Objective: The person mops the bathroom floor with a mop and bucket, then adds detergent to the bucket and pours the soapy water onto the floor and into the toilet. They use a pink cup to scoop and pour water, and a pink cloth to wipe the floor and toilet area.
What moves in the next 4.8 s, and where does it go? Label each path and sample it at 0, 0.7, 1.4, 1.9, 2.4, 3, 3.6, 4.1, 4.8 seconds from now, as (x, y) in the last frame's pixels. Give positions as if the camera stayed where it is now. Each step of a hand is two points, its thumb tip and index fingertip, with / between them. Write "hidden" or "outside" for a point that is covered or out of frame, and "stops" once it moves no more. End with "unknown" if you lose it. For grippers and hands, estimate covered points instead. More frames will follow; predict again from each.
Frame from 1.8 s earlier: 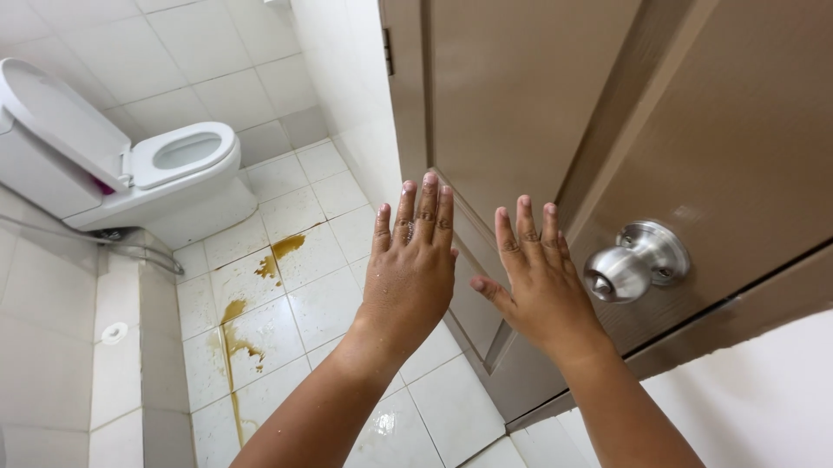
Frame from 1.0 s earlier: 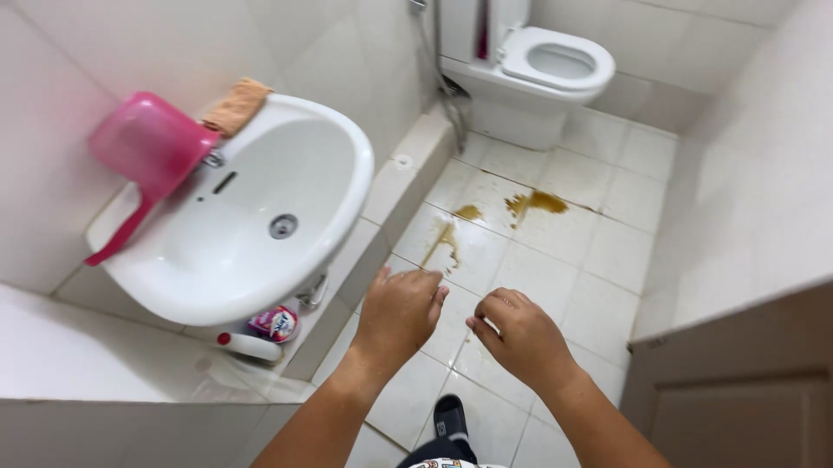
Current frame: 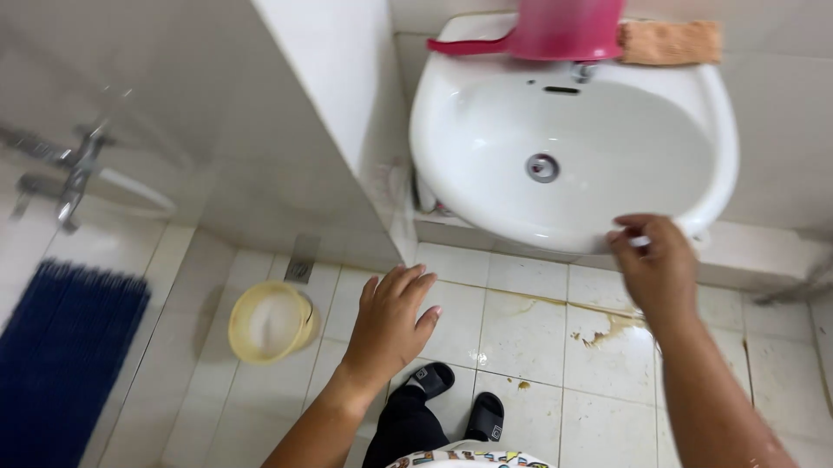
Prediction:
pink plastic dipper cup: (565, 29) (565, 29) (565, 29) (494, 216) (445, 346) (200, 392) (207, 391) (104, 365) outside
left hand: (437, 310)/(431, 277) (394, 343)/(378, 314) (397, 347)/(380, 321) (321, 467)/(304, 440) outside outside outside unknown
right hand: (612, 238)/(621, 232) (603, 96)/(606, 48) (485, 68)/(480, 79) unknown

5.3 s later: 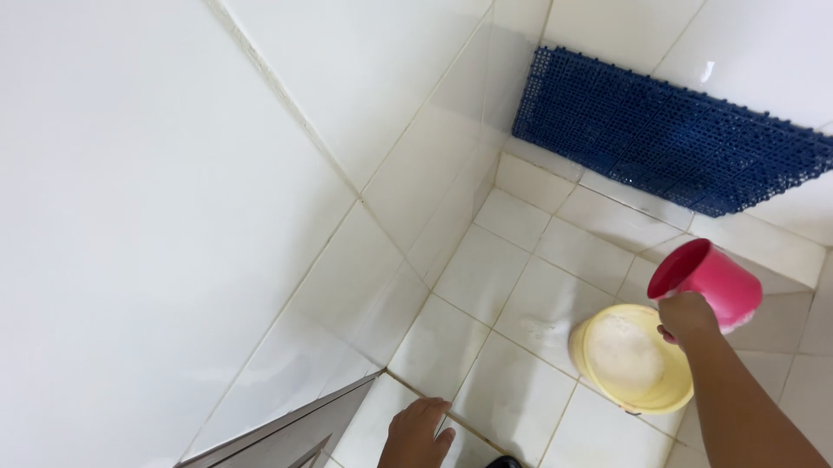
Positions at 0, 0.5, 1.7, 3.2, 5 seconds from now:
pink plastic dipper cup: (705, 282) (559, 208) (647, 355) (667, 463) outside
left hand: (450, 432)/(446, 405) (443, 435)/(439, 406) (458, 430)/(460, 411) outside outside
right hand: (667, 297)/(665, 301) (548, 254)/(553, 247) (639, 364)/(635, 378) outside unknown

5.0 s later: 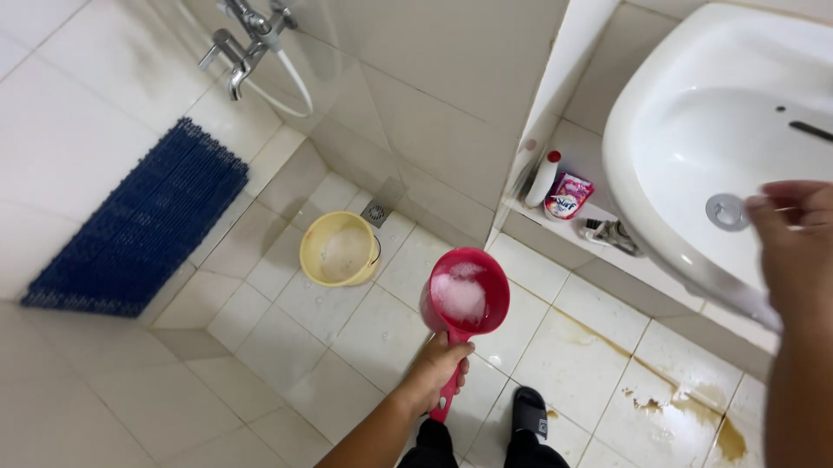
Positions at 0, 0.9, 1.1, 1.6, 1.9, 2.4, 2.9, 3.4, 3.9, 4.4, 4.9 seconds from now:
pink plastic dipper cup: (466, 294) (309, 272) (315, 266) (322, 248) (341, 222) (389, 195) (431, 224) (468, 233) (625, 375) outside outside
left hand: (472, 345)/(468, 343) (318, 296)/(318, 294) (326, 282)/(322, 283) (326, 273)/(323, 278) (345, 244)/(340, 249) (391, 220)/(390, 227) (431, 238)/(432, 240) (461, 257)/(459, 256) (593, 414)/(584, 405) outside outside

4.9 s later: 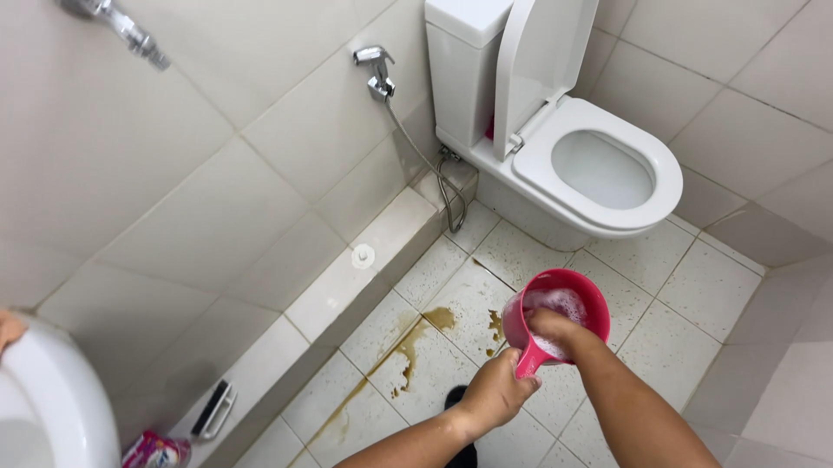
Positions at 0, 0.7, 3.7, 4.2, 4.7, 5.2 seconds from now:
pink plastic dipper cup: (557, 316) (524, 186) hidden (630, 149) (664, 133) (726, 252)
magenta mesh cloth: (491, 130) hidden (553, 166) (558, 170) (566, 164) (580, 153)
left hand: (539, 378)/(525, 371) (543, 206)/(543, 213) (540, 219)/(533, 217) (545, 197)/(540, 200) (548, 191)/(542, 188) (552, 179)/(546, 176)
right hand: (522, 320)/(514, 317) (636, 251)/(628, 247) unknown

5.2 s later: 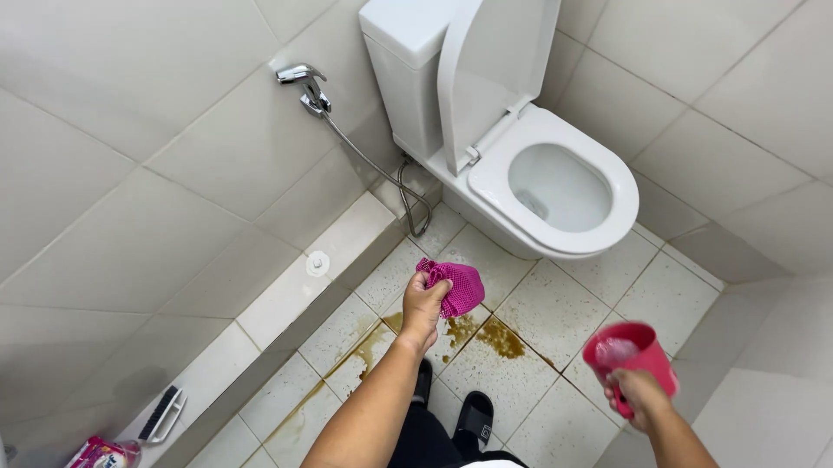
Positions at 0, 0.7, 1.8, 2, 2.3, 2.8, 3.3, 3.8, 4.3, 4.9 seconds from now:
pink plastic dipper cup: (630, 360) (656, 292) (551, 282) (485, 281) (439, 272) (339, 353) (224, 449) (172, 444) outside outside
magenta mesh cloth: (454, 286) (458, 299) (413, 325) (394, 323) (345, 364) outside outside outside outside outside
left hand: (448, 280)/(444, 272) (460, 296)/(455, 290) (408, 324)/(396, 320) (387, 330)/(372, 329) (338, 376)/(316, 382) outside outside outside outside outside
right hand: (610, 376)/(607, 380) (605, 302)/(618, 301) (538, 330)/(545, 319) (487, 322)/(486, 313) (435, 309)/(441, 298) (347, 392)/(357, 362) outside/(262, 454) (214, 462)/(220, 444) outside outside

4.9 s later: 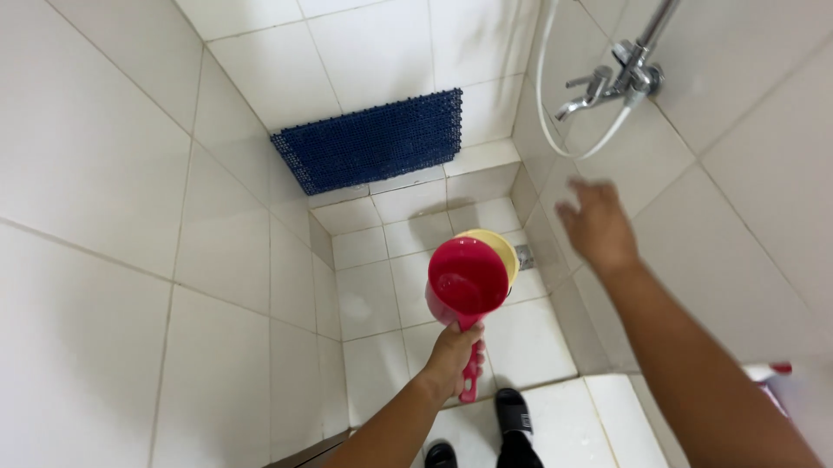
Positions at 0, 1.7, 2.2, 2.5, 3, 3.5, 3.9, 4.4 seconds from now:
pink plastic dipper cup: (466, 279) (482, 268) (462, 266) (484, 262) (606, 278) outside outside outside
left hand: (483, 324)/(480, 327) (468, 410)/(466, 409) (469, 398)/(469, 397) unknown
right hand: (559, 208)/(572, 185) (482, 289)/(483, 292) (475, 285)/(478, 287) (496, 303)/(498, 302) (585, 359)/(591, 345) outside outside outside

